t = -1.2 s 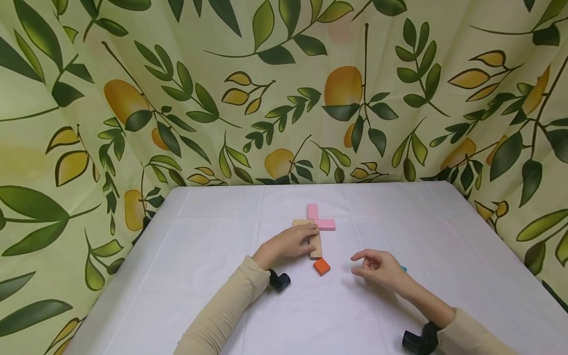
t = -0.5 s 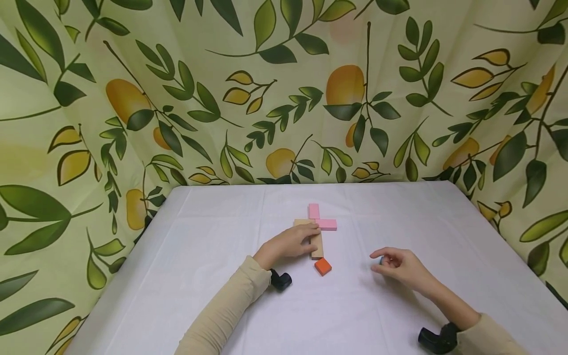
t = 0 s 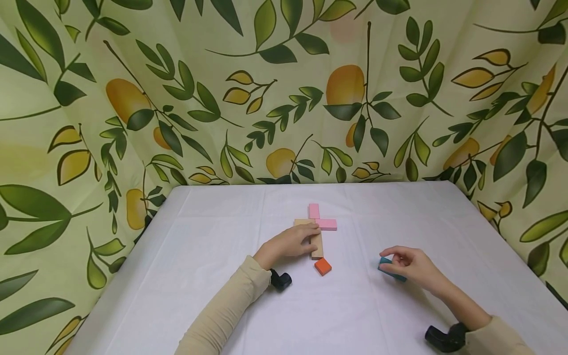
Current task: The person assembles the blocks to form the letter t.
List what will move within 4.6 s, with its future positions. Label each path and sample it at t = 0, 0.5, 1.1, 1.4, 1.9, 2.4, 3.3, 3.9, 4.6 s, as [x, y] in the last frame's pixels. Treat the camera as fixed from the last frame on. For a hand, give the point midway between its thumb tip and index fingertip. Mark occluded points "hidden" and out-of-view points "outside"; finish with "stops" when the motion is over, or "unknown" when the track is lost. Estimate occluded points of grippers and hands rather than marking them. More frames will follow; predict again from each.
blue rectangular block: [391, 268] [391, 268] [392, 269] [393, 269] [393, 268] [391, 266] [384, 265] [376, 265] [370, 265]
right hand: [385, 264] [395, 267] [401, 269] [401, 272] [401, 275] [400, 272] [393, 270] [385, 270] [379, 269]

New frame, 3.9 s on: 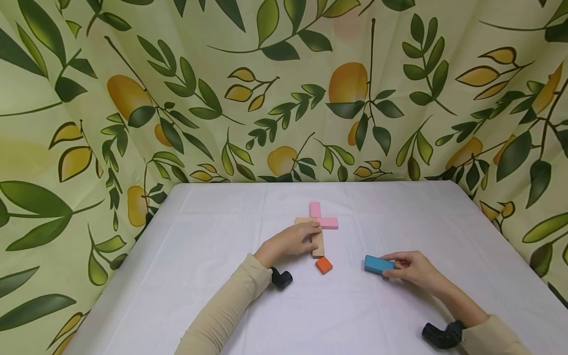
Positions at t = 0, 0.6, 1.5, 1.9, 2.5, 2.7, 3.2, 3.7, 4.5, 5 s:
blue rectangular block: [380, 265] [374, 265] [363, 264] [360, 265] [356, 268] [354, 268] [350, 269] [349, 270] stops
right hand: [387, 270] [380, 269] [368, 267] [365, 268] [362, 271] [360, 272] [357, 273] [355, 274] stops

